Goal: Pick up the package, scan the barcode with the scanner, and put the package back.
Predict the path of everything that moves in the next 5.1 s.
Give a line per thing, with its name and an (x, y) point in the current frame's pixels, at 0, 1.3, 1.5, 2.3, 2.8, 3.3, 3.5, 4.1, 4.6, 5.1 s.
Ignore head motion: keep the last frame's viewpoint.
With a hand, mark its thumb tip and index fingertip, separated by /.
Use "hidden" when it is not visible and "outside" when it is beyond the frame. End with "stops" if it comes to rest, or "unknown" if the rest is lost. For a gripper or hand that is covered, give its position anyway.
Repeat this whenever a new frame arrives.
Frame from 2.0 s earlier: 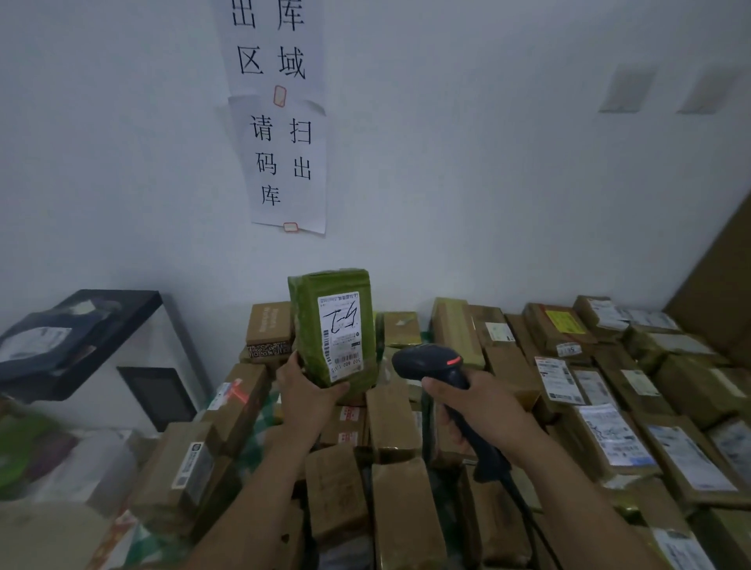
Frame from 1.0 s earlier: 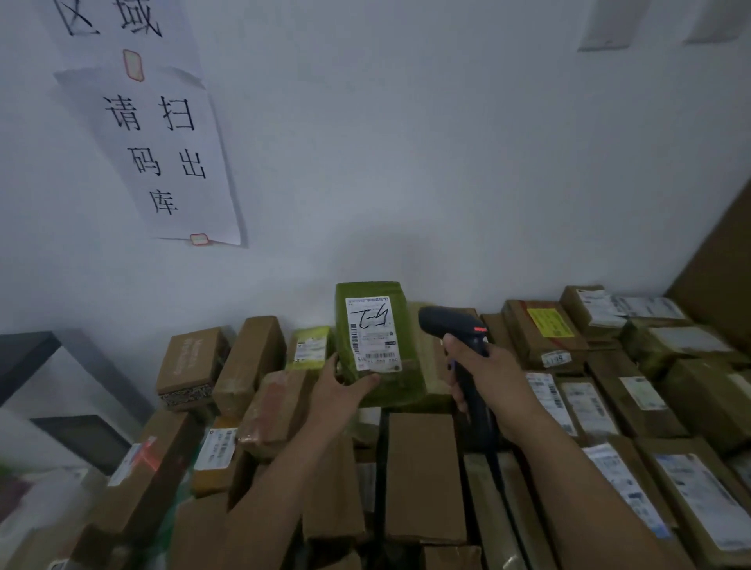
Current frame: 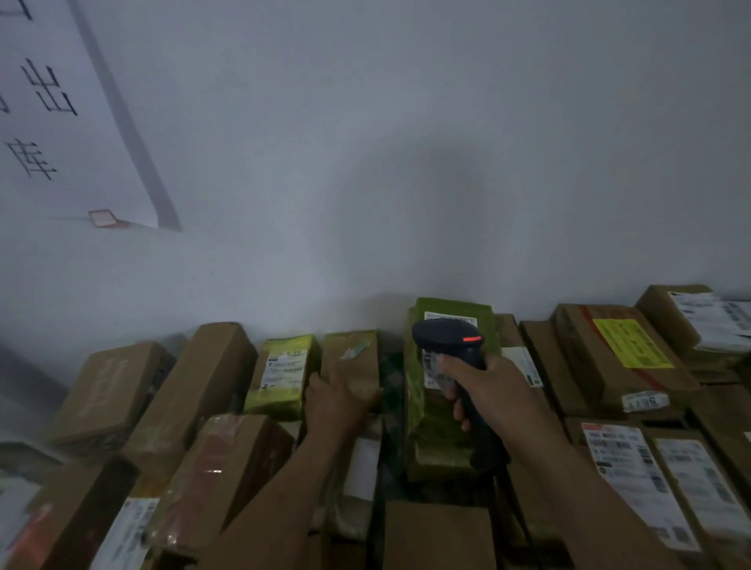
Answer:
black handheld barcode scanner: (462, 362) outside hidden hidden hidden hidden outside (745, 530) outside (637, 510)
yellow-taped box marked 4-3: (351, 362) outside outside outside outside outside (432, 542) (608, 464) (636, 467) (592, 506)
left hand: (382, 386)/(335, 361) outside outside outside outside outside/(195, 538) outside/(358, 466) (596, 511)/(549, 440) (605, 515)/(573, 428) (490, 485)/(471, 435)

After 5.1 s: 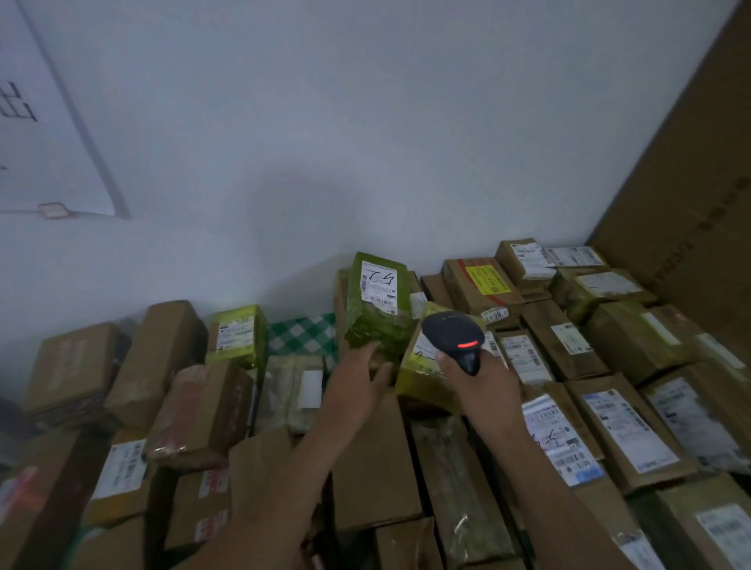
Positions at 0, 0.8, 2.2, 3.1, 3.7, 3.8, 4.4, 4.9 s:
black handheld barcode scanner: (459, 347) (370, 351) (358, 569) outside (364, 560) (366, 540) (411, 347) (403, 335)
small tape-wrapped tan package: (291, 395) (297, 379) outside (96, 521) (151, 479) (166, 459) (267, 364) (291, 361)
left hand: (391, 362)/(380, 340) (329, 392)/(280, 359) outside/(174, 444) (138, 560)/(44, 471) (182, 510)/(104, 425) (191, 496)/(114, 413) (288, 393)/(234, 350) (318, 389)/(302, 343)
right hand: (440, 354)/(456, 372) (352, 356)/(365, 362) outside/(309, 502) outside outside outside/(353, 546) (388, 353)/(401, 378) (384, 339)/(393, 363)

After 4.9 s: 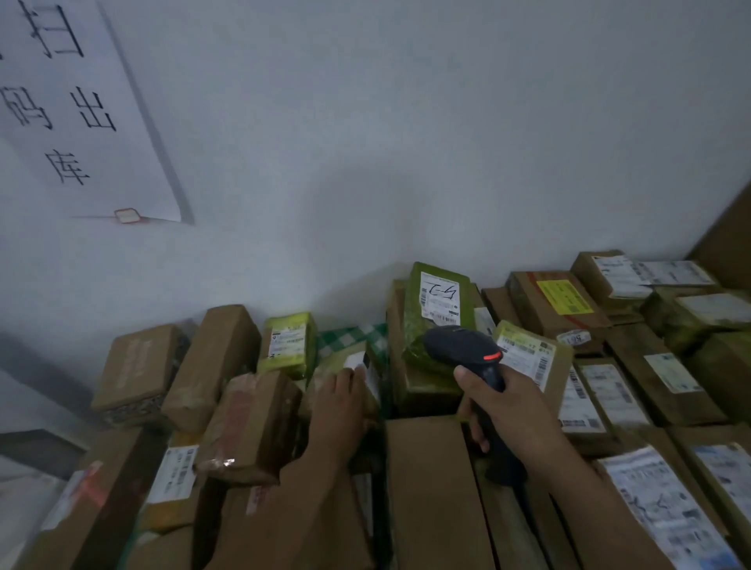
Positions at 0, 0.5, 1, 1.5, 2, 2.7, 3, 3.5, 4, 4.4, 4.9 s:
black handheld barcode scanner: (476, 364) (521, 349) (501, 355) (534, 349) (439, 350) (424, 352) (423, 355) (416, 371) (437, 371) (465, 377) (631, 385)
green wrapped package: (439, 308) (439, 308) (439, 308) (440, 313) (346, 289) (336, 292) (343, 306) (341, 318) (346, 370) (335, 389) (323, 386)
yellow-taped box marked 4-3: (529, 363) (529, 363) (529, 363) (529, 363) (529, 363) (529, 363) (529, 363) (529, 363) (529, 363) (529, 363) (530, 384)
small tape-wrapped tan package: (345, 380) (355, 387) (349, 396) stops
left hand: (371, 410)/(355, 358) (370, 405)/(351, 405) (367, 424)/(360, 374) (444, 329)/(411, 318) (342, 334)/(315, 308) (329, 340)/(292, 306) (346, 351)/(314, 329) (342, 360)/(300, 329) (326, 396)/(324, 383) (328, 415)/(300, 379) (553, 413)/(501, 348)
right hand: (454, 368)/(462, 395) (495, 350)/(497, 375) (478, 355)/(482, 377) (510, 348)/(514, 373) (420, 354)/(428, 369) (406, 362)/(414, 375) (404, 364)/(412, 378) (398, 380)/(407, 395) (416, 377)/(424, 399) (442, 383)/(449, 408) (597, 381)/(595, 421)

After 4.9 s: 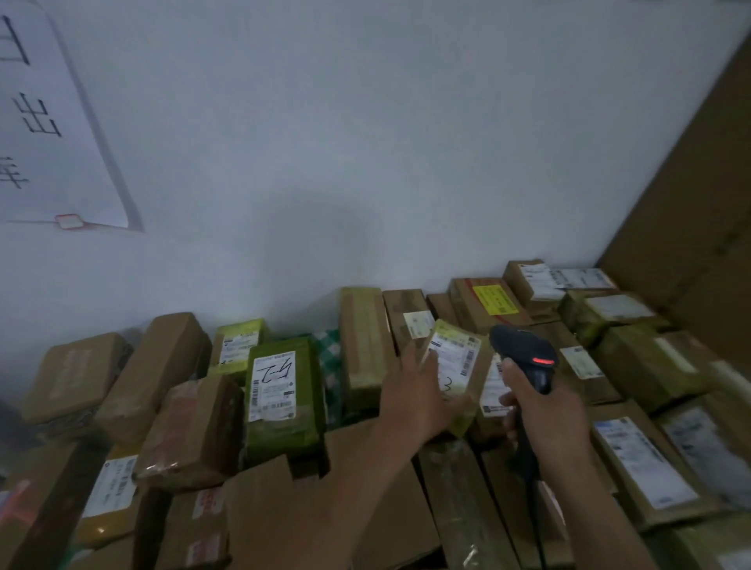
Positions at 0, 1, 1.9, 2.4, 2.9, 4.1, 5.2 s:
black handheld barcode scanner: (530, 364) (396, 302) (385, 319) (387, 326) (390, 328) (383, 469) outside
yellow-taped box marked 4-3: (455, 370) (297, 296) (300, 312) (303, 325) stops
narrow brown box with white label: (263, 511) (263, 511) (263, 511) (263, 511) (263, 511) (276, 491) outside
left hand: (474, 394)/(434, 342) (290, 327)/(295, 268) (311, 347)/(257, 304) (309, 384)/(260, 333) (317, 381)/(269, 354) (310, 482)/(231, 441) outside
right hand: (505, 363)/(505, 397) (380, 307)/(389, 326) (371, 323)/(375, 339) (372, 328)/(375, 344) (373, 330)/(376, 346) (362, 486)/(378, 504) outside

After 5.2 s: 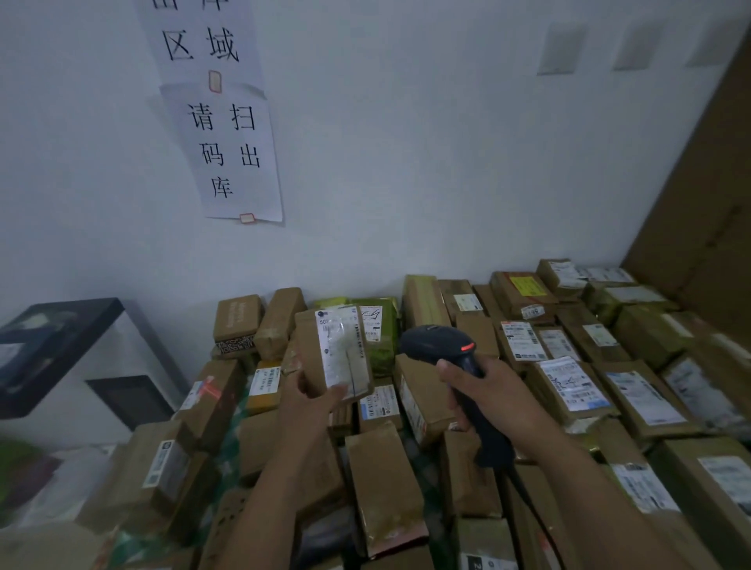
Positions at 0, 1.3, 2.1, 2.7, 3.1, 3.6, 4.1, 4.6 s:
black handheld barcode scanner: (453, 358) (522, 334) (446, 337) (449, 345) (451, 341) (461, 356) (446, 380) (440, 376)
narrow brown box with white label: (334, 353) (423, 357) (437, 339) stops
small brown box with blue-and-white label: (379, 405) (379, 405) (384, 403) (379, 398) (398, 346) (391, 370) (346, 388) (345, 385)
left hand: (346, 385)/(319, 368) (426, 371)/(419, 379) (399, 377)/(381, 374) (400, 406)/(358, 373) (407, 356)/(380, 345) (384, 392)/(367, 347) (339, 404)/(317, 364) (336, 395)/(309, 358)
right hand: (436, 362)/(447, 390) (506, 336)/(511, 364) (434, 341)/(442, 357) (438, 348)/(446, 364) (439, 343)/(437, 346) (450, 368)/(451, 371) (438, 394)/(447, 401) (433, 390)/(442, 399)

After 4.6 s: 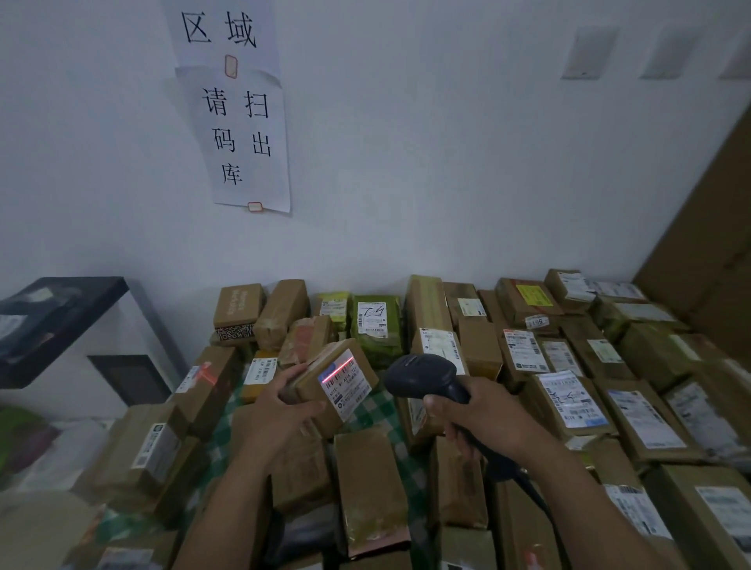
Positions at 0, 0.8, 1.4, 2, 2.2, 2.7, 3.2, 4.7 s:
black handheld barcode scanner: (434, 383) (453, 346) (441, 352) (445, 356) (459, 351) (482, 352) (457, 352) (464, 450)
narrow brown box with white label: (439, 350) (439, 350) (439, 350) (439, 350) (439, 350) (441, 350) (418, 332) (380, 391)
small brown box with blue-and-white label: (336, 385) (380, 380) (385, 357) (381, 367) (388, 357) (409, 325) (409, 325) hidden
brown box with large shipping label: (371, 488) (371, 488) (371, 488) (371, 488) (371, 488) (371, 488) (371, 488) (374, 466)
left hand: (328, 393)/(304, 353) (363, 391)/(357, 390) (361, 381)/(355, 391) (377, 420)/(366, 388) (381, 399)/(368, 377) (441, 367)/(427, 361) (407, 357)/(409, 359) (416, 481)/(359, 429)
right hand: (425, 397)/(435, 407) (443, 349)/(445, 363) (430, 357)/(436, 374) (434, 359)/(440, 377) (448, 355)/(451, 370) (472, 346)/(467, 362) (447, 347)/(440, 356) (444, 456)/(459, 482)

